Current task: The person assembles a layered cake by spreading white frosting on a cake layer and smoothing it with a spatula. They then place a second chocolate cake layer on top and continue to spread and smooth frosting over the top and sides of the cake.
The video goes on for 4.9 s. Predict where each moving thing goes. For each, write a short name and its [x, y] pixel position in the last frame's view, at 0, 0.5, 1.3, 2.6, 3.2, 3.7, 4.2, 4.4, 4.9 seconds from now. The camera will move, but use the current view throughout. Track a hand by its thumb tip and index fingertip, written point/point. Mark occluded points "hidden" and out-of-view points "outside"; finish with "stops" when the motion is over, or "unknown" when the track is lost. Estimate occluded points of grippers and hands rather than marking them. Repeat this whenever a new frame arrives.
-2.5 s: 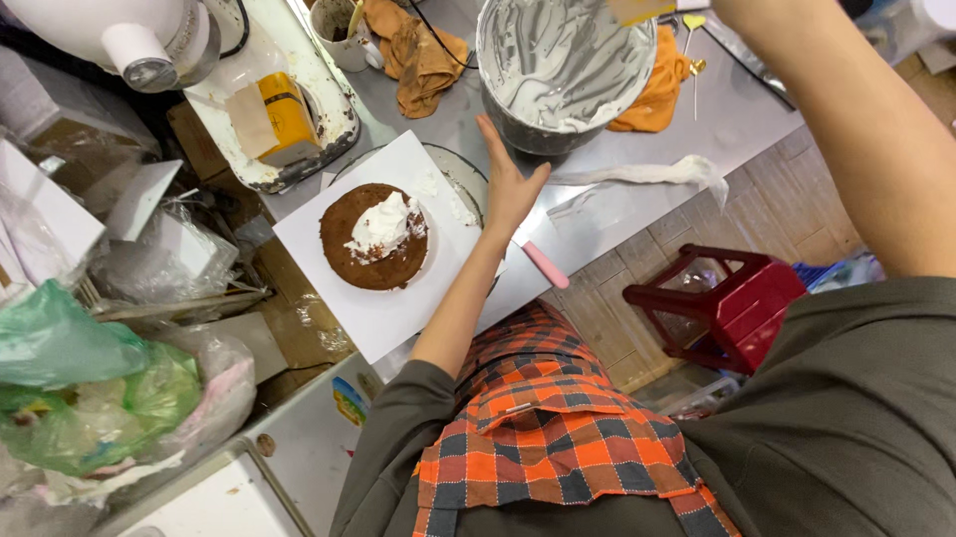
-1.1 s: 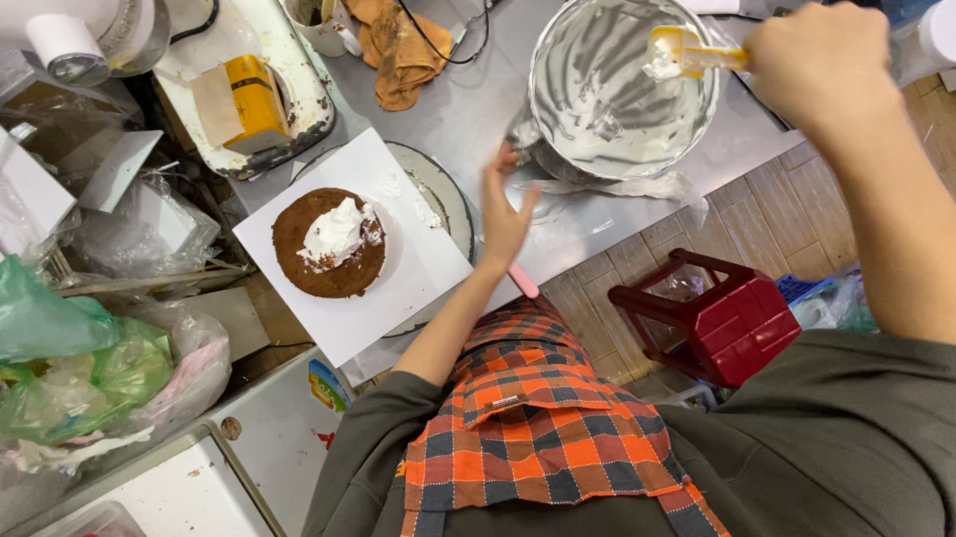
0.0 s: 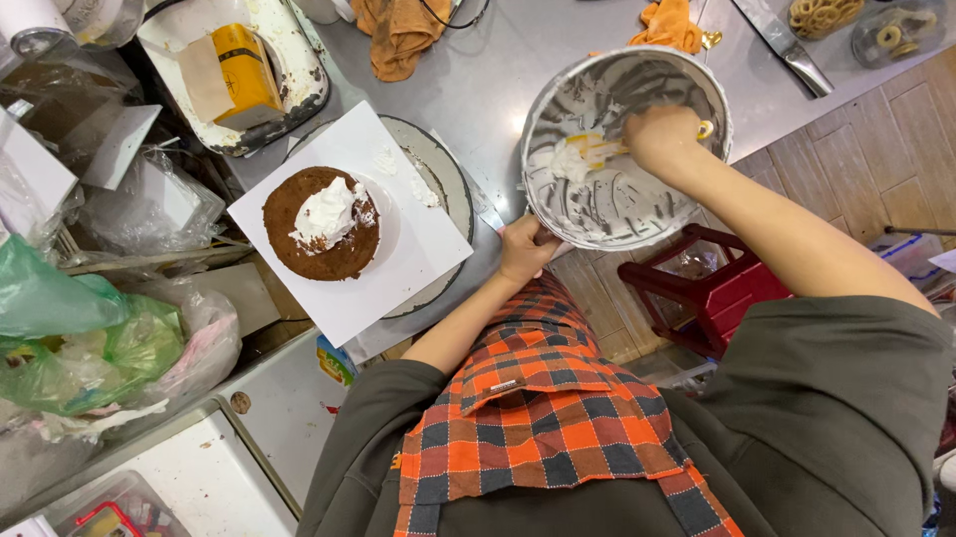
steel mixing bowl: [624, 146] [618, 130] [579, 54] [566, 50] [566, 50] [579, 52] [588, 13] stops
yellow-handled rubber spatula: [612, 146] [584, 133] [397, 154] [523, 34] [555, 20] stops
pink-handled icing spatula: [496, 221] [496, 221] [496, 221] [496, 221] [496, 221] [496, 221] [496, 221] [496, 221] [498, 255]
orange cloth: [666, 25] [666, 25] [666, 25] [666, 25] [666, 25] [659, 98] [607, 256] [578, 242] [524, 273]
left hand: [560, 234]/[553, 225] [561, 222]/[547, 217] [559, 156]/[532, 148] [491, 291]/[484, 279] [540, 284]/[538, 264] [586, 198]/[572, 150] [610, 202]/[599, 168] [560, 193]/[568, 172] [516, 260]/[503, 240]
right hand: [636, 137]/[643, 136] [615, 128]/[614, 129] [480, 176]/[460, 160] [532, 57]/[531, 42] outside [676, 79]/[683, 61] [624, 224]/[620, 176] [572, 238]/[581, 183] [509, 235]/[496, 198]

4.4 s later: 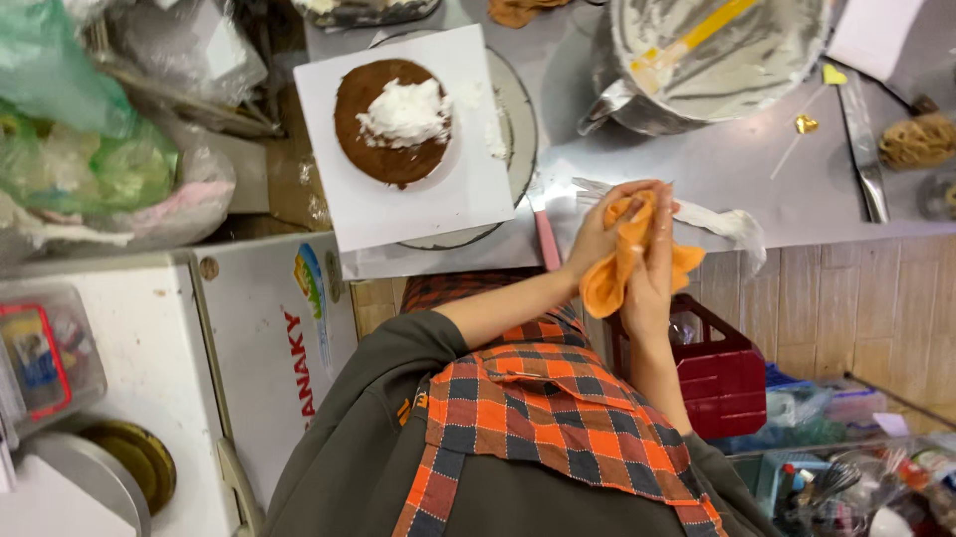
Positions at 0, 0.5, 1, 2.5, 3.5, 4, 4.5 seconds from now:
pink-handled icing spatula: [542, 224] [549, 231] [528, 236] [433, 189] [335, 128] [333, 183] [356, 149]
orange cloth: [630, 254] [538, 266] [513, 241] stops
chocolate cake on square white board: [393, 122] [393, 122] [393, 122] [349, 98] [341, 112] [340, 100] [354, 101]
round cake turntable: [439, 142] [439, 142] [439, 142] [391, 141] [381, 147] [381, 141] [392, 140]
left hand: [634, 201]/[646, 185] [545, 249]/[539, 225] [490, 300]/[498, 270] [356, 239]/[347, 207] [339, 230]/[322, 204] [341, 232]/[327, 206] [344, 229]/[334, 206]
right hand: [630, 246]/[661, 199] [548, 223]/[553, 182] [573, 303]/[576, 266] [537, 244]/[547, 214] [462, 166]/[459, 131] [469, 204]/[460, 179] [480, 192]/[477, 161]

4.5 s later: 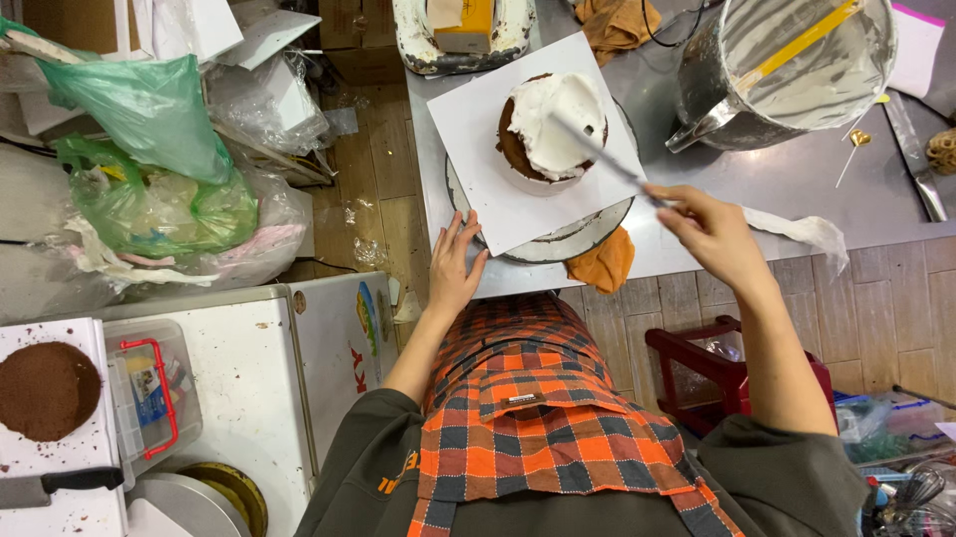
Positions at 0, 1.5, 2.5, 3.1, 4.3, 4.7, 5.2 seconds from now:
pink-handled icing spatula: [624, 173] [606, 180] [648, 258] [667, 270] [649, 225] [702, 239] [709, 232]
chocolate cake on square white board: [551, 128] [534, 134] [539, 152] [553, 160] [526, 129] [540, 154] [568, 126]
left hand: [483, 252]/[476, 230] [433, 246]/[446, 239] [417, 232]/[462, 218] [410, 223]/[455, 217] [383, 235]/[435, 214] [388, 233]/[443, 209] [394, 220]/[450, 200]
right hand: [662, 211]/[656, 182] [634, 217]/[633, 193] [645, 271]/[644, 248] [640, 278]/[647, 256] [622, 242]/[626, 216] [636, 263]/[640, 235] [645, 252]/[653, 227]

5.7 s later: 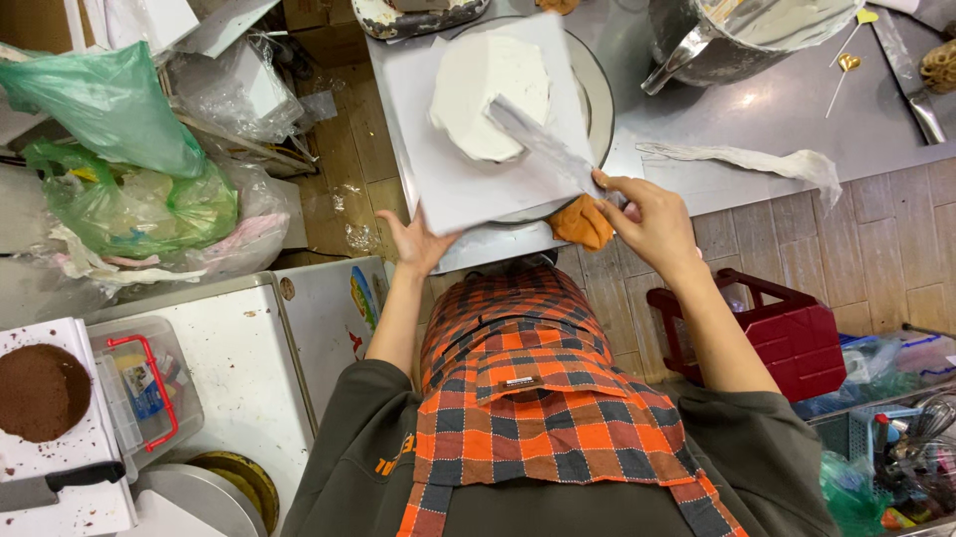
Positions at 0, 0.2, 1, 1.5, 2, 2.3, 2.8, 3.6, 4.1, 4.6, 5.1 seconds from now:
steel mixing bowl: [750, 33] [750, 33] [750, 33] [750, 33] [750, 33] [750, 33] [750, 33] [785, 81] [787, 96] [761, 62] [750, 66]
yellow-handled rubber spatula: [742, 1] [742, 1] [742, 1] [742, 1] [742, 1] [742, 1] [726, 34] [838, 82] [737, 174] [810, 131] [911, 155]
pink-handled icing spatula: [568, 161] [564, 193] [819, 151] [823, 98] [663, 168] [646, 113] stops
chocolate cake on square white board: [490, 97] [505, 114] [531, 101] [546, 113] [553, 100] [529, 78] [639, 29] stops
round cake turntable: [512, 119] [518, 117] [529, 107] [547, 123] [565, 115] [549, 100] [640, 61] stops
left hand: [373, 213]/[431, 186] [372, 211]/[435, 181] [423, 219]/[491, 211] [538, 215]/[567, 230] [543, 208]/[577, 215] [525, 198]/[556, 197] [698, 107]/[669, 62] [687, 163]/[690, 154] [681, 167]/[688, 166] [682, 138]/[671, 121] [674, 143]/[669, 121]
right hand: [598, 205]/[599, 177] [596, 226]/[594, 198] [767, 200]/[792, 174] [787, 112]/[775, 134] [645, 212]/[655, 188] [664, 202]/[656, 197] [760, 4]/[763, 10] [872, 114]/[876, 117] [741, 186]/[758, 203] [834, 193]/[827, 173] [953, 220]/[944, 190]

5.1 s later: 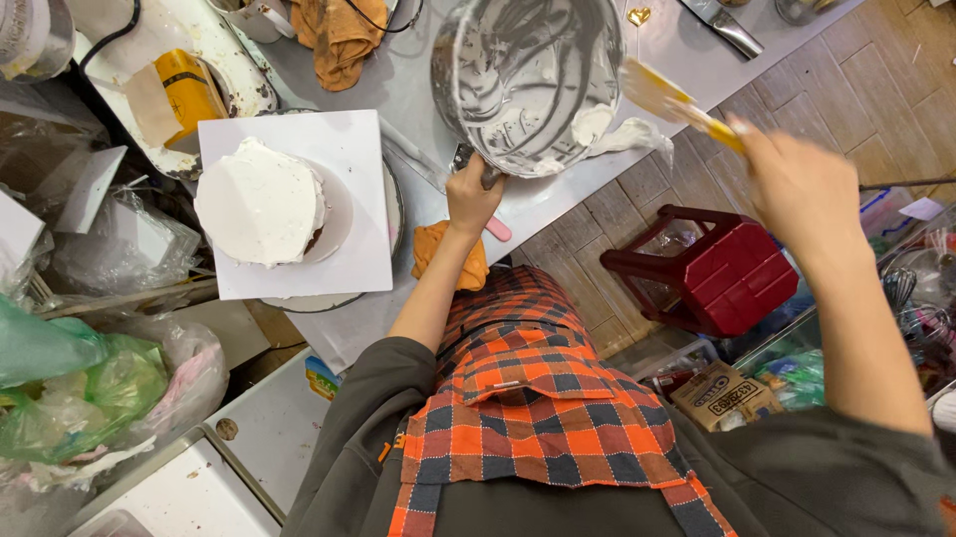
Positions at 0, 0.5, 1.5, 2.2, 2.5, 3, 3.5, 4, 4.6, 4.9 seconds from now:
steel mixing bowl: [529, 84] [539, 89] [542, 91] [535, 78] [518, 56] [541, 52] [538, 76] [528, 82] [521, 88] [522, 88]
yellow-handled rubber spatula: [690, 113] [641, 65] [600, 183] [515, 27] [553, 69] [522, 52] [515, 44] [505, 79] [517, 85] [485, 109]
left hand: [506, 170]/[489, 156] [507, 174]/[499, 159] [498, 172]/[490, 161] [494, 166]/[478, 138] [491, 151]/[477, 128] [508, 150]/[491, 119] [478, 155]/[467, 119] [424, 121]/[399, 88] [408, 118]/[399, 70] [407, 116]/[398, 66]
right hand: [756, 157]/[734, 133] [682, 84]/[679, 64] [645, 239]/[619, 201] [540, 50]/[539, 38] [589, 79]/[582, 62] [537, 44]/[526, 30] [543, 49]/[533, 36] [522, 70]/[516, 61] [546, 65]/[533, 60] [503, 84]/[488, 83]

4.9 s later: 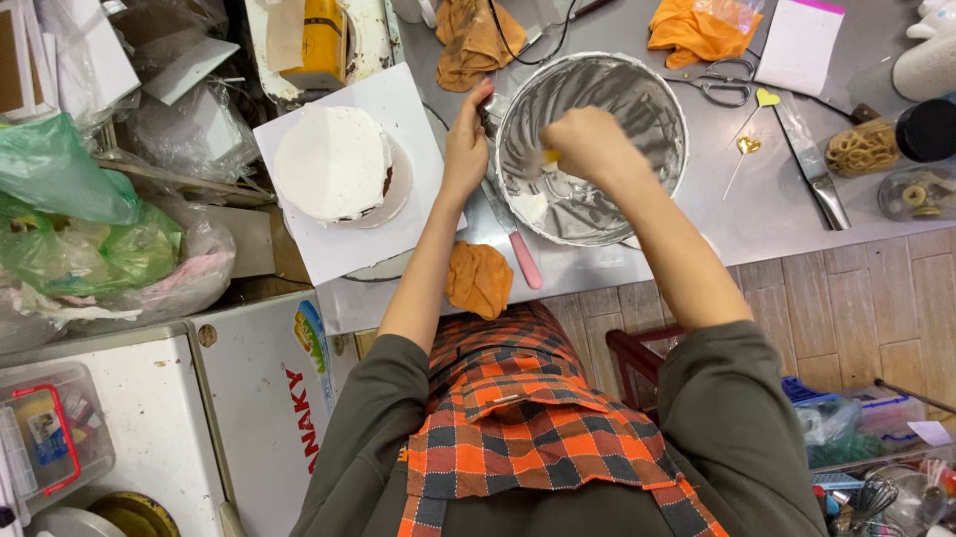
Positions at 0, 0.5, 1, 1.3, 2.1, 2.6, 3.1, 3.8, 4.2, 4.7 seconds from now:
steel mixing bowl: [589, 148] [592, 143] [609, 139] [625, 135] [599, 130] [594, 134] [601, 173] [641, 201] [640, 207] [635, 188]
yellow-handled rubber spatula: [547, 157] [575, 149] [603, 155] [594, 148] [601, 84] [616, 132] [581, 171] [671, 174] [622, 206] [716, 231]
left hand: [474, 131]/[487, 85] [479, 152]/[483, 109] [537, 225]/[523, 194] [573, 246]/[558, 219] [585, 262]/[560, 239] [576, 253]/[577, 244] [563, 270]/[553, 276] [582, 285]/[573, 278] [570, 286]/[561, 280] [566, 268]/[556, 264]
right hand: [574, 146]/[560, 139] [599, 150]/[590, 138] [630, 158]/[633, 147] [620, 137]/[617, 128] [622, 117]/[621, 112] [642, 138]/[638, 132] [624, 166]/[624, 170] [704, 208]/[705, 207] [646, 213]/[645, 208] [778, 283]/[770, 272]

